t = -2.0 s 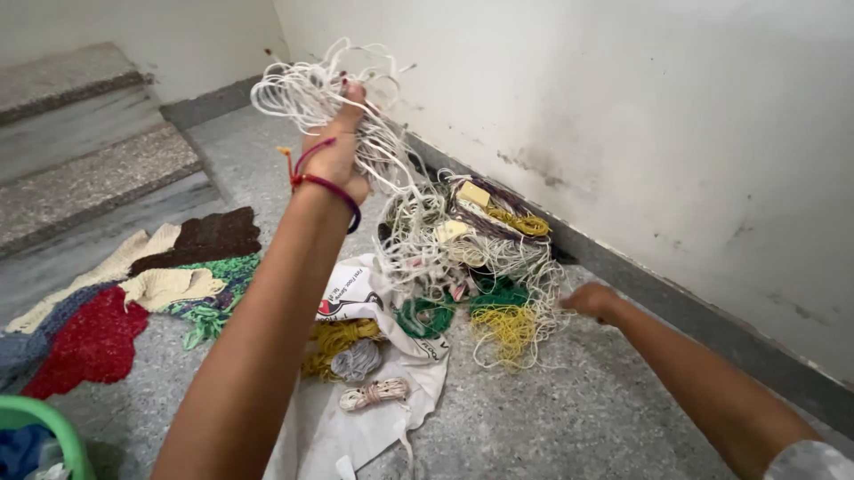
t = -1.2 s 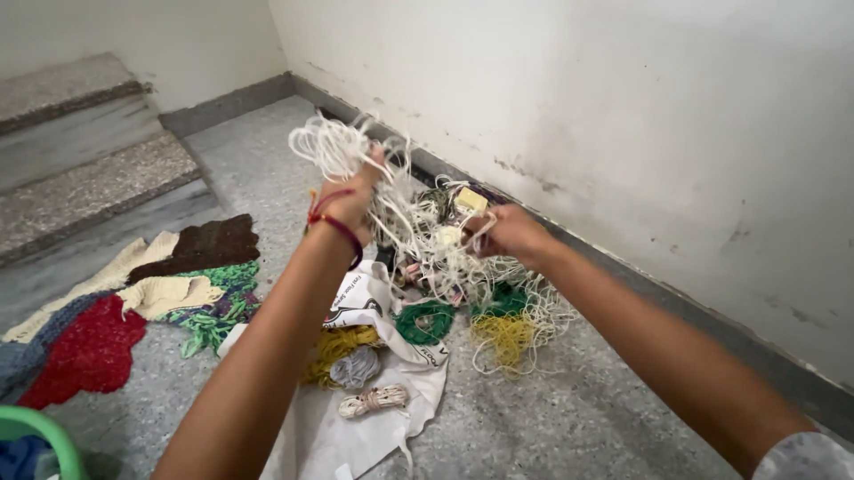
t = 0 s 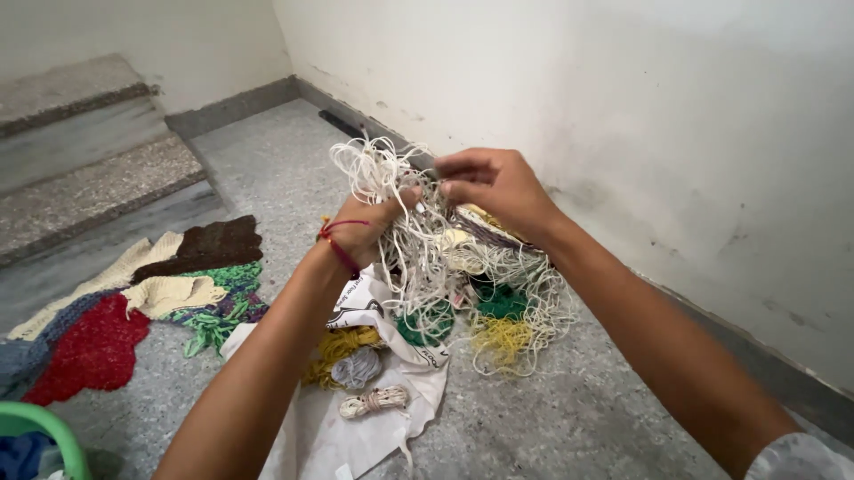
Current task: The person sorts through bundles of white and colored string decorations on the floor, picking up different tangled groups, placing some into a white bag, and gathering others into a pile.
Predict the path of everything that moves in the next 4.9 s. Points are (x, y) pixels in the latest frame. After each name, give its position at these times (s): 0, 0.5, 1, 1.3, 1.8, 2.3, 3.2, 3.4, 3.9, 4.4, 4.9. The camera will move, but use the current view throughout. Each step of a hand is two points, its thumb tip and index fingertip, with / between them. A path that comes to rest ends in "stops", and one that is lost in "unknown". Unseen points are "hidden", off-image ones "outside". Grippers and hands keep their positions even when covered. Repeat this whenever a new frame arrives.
tangled white cord bundle: (400, 213) (423, 186) (410, 185) (396, 188) (417, 213) (398, 193) (295, 173) (312, 187) (362, 254) (356, 306) (373, 321)
white printed tote bag: (354, 380) (354, 380) (354, 380) (354, 380) (354, 380) (354, 380) (354, 380) (354, 380) (354, 380) (354, 380) (263, 373)
left hand: (417, 194)/(417, 183) (450, 156)/(447, 142) (409, 148)/(402, 134) (387, 164)/(381, 154) (432, 198)/(434, 185) (405, 187)/(401, 177) (292, 157)/(298, 162) (320, 169)/(323, 178) (371, 240)/(367, 241) (376, 297)/(377, 288) (323, 322)/(335, 326)
right hand: (439, 194)/(434, 157) (416, 331)/(411, 298) (486, 220)/(481, 222) (467, 193)/(463, 189) (429, 195)/(424, 178) (456, 219)/(443, 200) (582, 284)/(607, 290) (543, 270)/(573, 252) (413, 216)/(378, 231) (325, 285)/(324, 298) (364, 294)/(358, 301)

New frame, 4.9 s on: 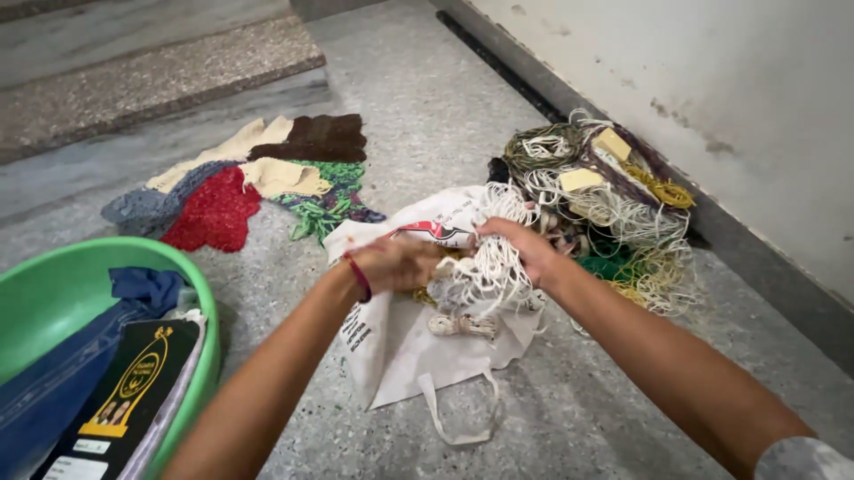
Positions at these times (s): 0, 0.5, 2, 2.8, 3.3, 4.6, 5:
tangled white cord bundle: (488, 260) (436, 292) (450, 255) stops
round green string coil: (524, 267) (524, 267) (515, 263) (534, 234) (535, 216) (453, 285) (419, 261)
white printed tote bag: (430, 300) (421, 290) (422, 280) (422, 280) (422, 280) (430, 284) (427, 268)
left hand: (434, 249)/(444, 256) (385, 275)/(366, 261) (503, 244)/(499, 241) (508, 218)/(504, 212) (531, 219)/(529, 222) (426, 233)/(412, 249) (417, 232)/(422, 226)
right hand: (481, 230)/(472, 236) (422, 277)/(417, 286) (541, 256)/(520, 241) (549, 231)/(543, 209) (549, 223)/(544, 211) (466, 265)/(456, 267) (423, 249)/(417, 249)

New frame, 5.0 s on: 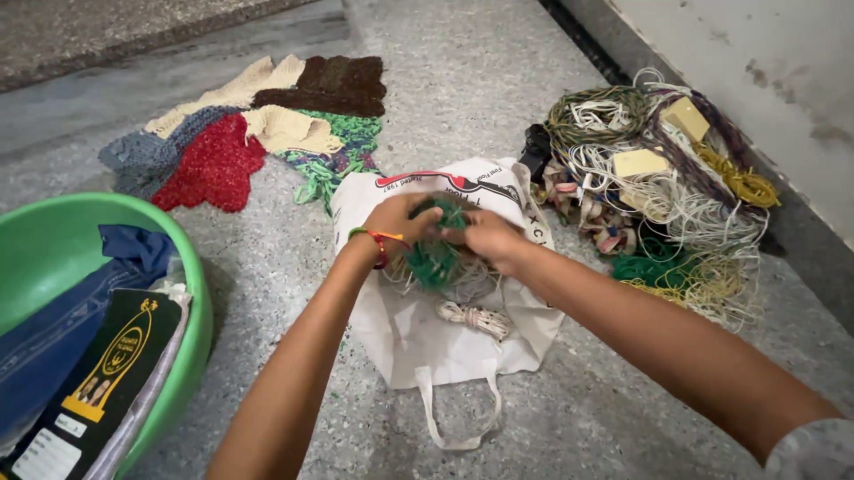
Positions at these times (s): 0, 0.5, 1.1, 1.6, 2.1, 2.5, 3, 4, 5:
round green string coil: (435, 243) (439, 241) (402, 232) stops
green string bundle: (654, 268) (654, 268) (654, 268) (654, 268) (654, 268) (654, 268) (674, 268) (636, 242) (449, 207)
yellow and white string tangle: (681, 296) (681, 296) (681, 296) (660, 293) (714, 288) (730, 277) (723, 301) (772, 315) (772, 315)
left hand: (435, 218)/(441, 207) (442, 255)/(433, 216) (511, 239)/(514, 224) (587, 256)/(590, 251) (592, 264)/(594, 261) (604, 269)/(606, 264) (636, 286)/(635, 250) (588, 254)/(587, 227) (422, 220)/(422, 199)
right hand: (440, 234)/(433, 231) (485, 265)/(482, 232) (615, 227)/(610, 246) (638, 299)/(640, 264) (696, 308)/(703, 293) (695, 298)/(745, 256) (714, 328)/(721, 277) (632, 280)/(636, 214) (475, 215)/(466, 187)

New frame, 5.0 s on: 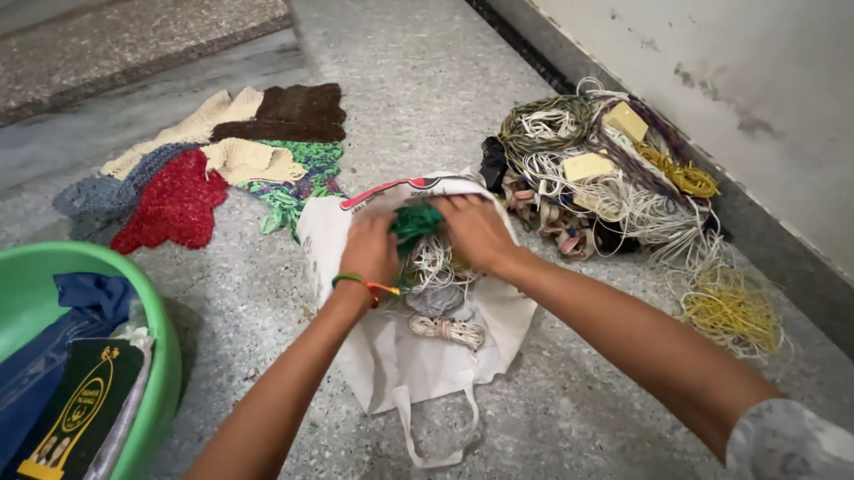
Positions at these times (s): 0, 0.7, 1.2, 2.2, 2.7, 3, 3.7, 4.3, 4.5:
green string bundle: (416, 223) (456, 226) (451, 217) stops
yellow and white string tangle: (727, 311) (727, 311) (727, 311) (633, 348) (627, 301) (604, 334) (623, 283) (588, 230) (556, 241)
white printed tote bag: (416, 287) (414, 276) (410, 266) stops
left hand: (393, 237)/(391, 217) (427, 248)/(429, 214) (559, 254)/(556, 252) (604, 306)/(616, 281) (586, 303)/(594, 277) (572, 317)/(583, 264) (613, 312)/(602, 247) (606, 260)/(599, 228) (571, 280)/(576, 245)
right hand: (444, 228)/(433, 201) (500, 248)/(476, 231) (689, 221)/(684, 210) (645, 358)/(619, 335) (641, 334)/(614, 248) (625, 355)/(602, 314) (620, 304)/(618, 276) (575, 227)/(562, 225) (550, 231)/(531, 233)

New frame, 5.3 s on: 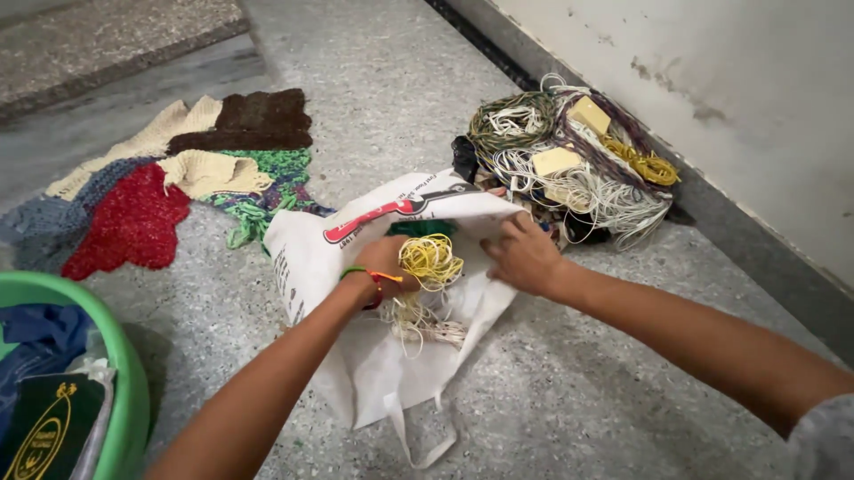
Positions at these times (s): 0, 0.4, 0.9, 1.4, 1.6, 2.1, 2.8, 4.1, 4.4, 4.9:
yellow and white string tangle: (428, 264) (452, 266) (469, 217) (453, 257) (461, 272) stops
mustard yellow cord hank: (642, 163) (642, 163) (642, 163) (642, 163) (642, 163) (642, 163) (618, 143) (517, 200) (457, 260) (378, 305)
white printed tote bag: (390, 287) (392, 280) (392, 269) (393, 271) (407, 256) (402, 259) (412, 249) (414, 266) (419, 275) (421, 275)
left hand: (416, 283)/(411, 259) (433, 282)/(437, 254) (468, 230)/(444, 183) (452, 206)/(427, 184) (443, 232)/(433, 195) (468, 209)/(461, 194) (526, 164)/(525, 151) (446, 223)/(445, 221) (375, 301)/(377, 274) (341, 300)/(339, 298)
right hand: (490, 280)/(486, 246) (497, 237)/(486, 199) (499, 199)/(477, 174) (479, 202)/(447, 180) (494, 190)/(457, 166) (473, 217)/(470, 185) (626, 154)/(633, 138) (517, 190)/(506, 186) (452, 266)/(446, 241) (376, 317)/(375, 291)

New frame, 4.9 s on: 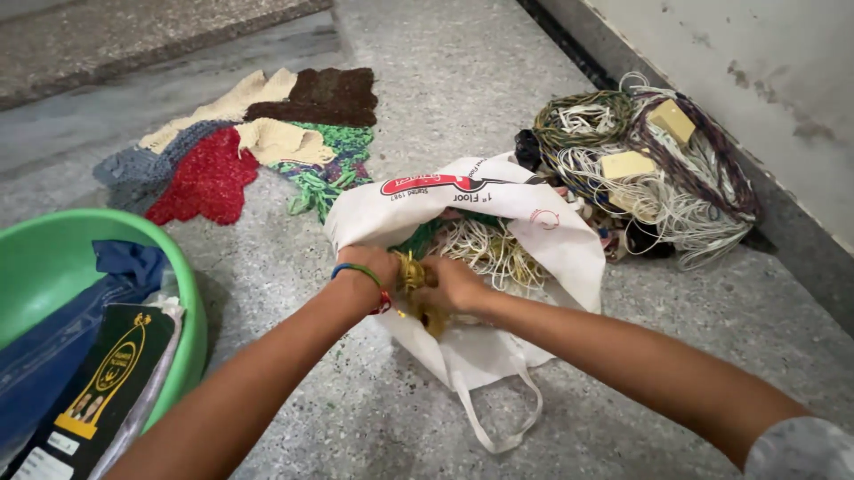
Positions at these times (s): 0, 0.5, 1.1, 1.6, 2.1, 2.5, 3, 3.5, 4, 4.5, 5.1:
mustard yellow cord hank: (420, 287) (418, 313) stops
purple braided rope coil: (694, 153) (694, 153) (694, 153) (684, 141) (710, 130) (706, 126) (766, 87) (757, 40) (603, 107) (515, 211) (475, 241)
white printed tote bag: (464, 264) (459, 277) (445, 266) stops
left hand: (386, 277)/(383, 275) (467, 245)/(445, 244) (574, 181)/(567, 179) (614, 182)/(614, 179) (617, 171)/(616, 158) (591, 171)/(590, 160) (581, 166)/(581, 154) (575, 144)/(529, 77) (507, 119)/(460, 102) (524, 144)/(526, 161) (446, 124)/(467, 162)
right hand: (418, 298)/(419, 273) (469, 257)/(456, 245) (697, 169)/(706, 146) (731, 193)/(733, 202) (755, 148)/(813, 143) (671, 190)/(682, 159) (773, 95)/(763, 96) (782, 33)/(749, 43) (666, 67)/(631, 81) (514, 214)/(499, 201) (547, 232)/(542, 227)

